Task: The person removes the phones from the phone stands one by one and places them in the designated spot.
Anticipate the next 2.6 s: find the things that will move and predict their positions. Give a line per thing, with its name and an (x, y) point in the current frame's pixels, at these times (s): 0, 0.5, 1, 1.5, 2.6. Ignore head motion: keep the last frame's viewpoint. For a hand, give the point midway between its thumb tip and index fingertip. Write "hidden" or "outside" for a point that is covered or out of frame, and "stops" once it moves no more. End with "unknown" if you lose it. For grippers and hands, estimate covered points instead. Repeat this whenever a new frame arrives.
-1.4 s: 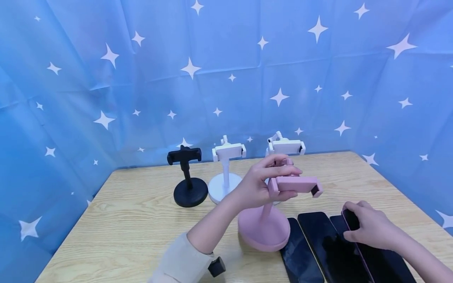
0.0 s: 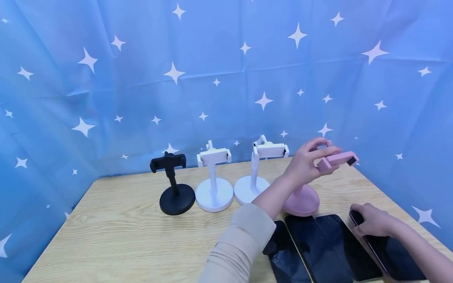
purple-edged smartphone: (388, 247) (386, 244) (376, 241) stops
pink phone stand: (302, 184) (300, 180) (297, 178) (295, 178) (294, 178)
left hand: (342, 159) (335, 153) (330, 153) (327, 154) (325, 155)
right hand: (360, 224) (359, 226) (352, 222) (348, 219) (345, 217)

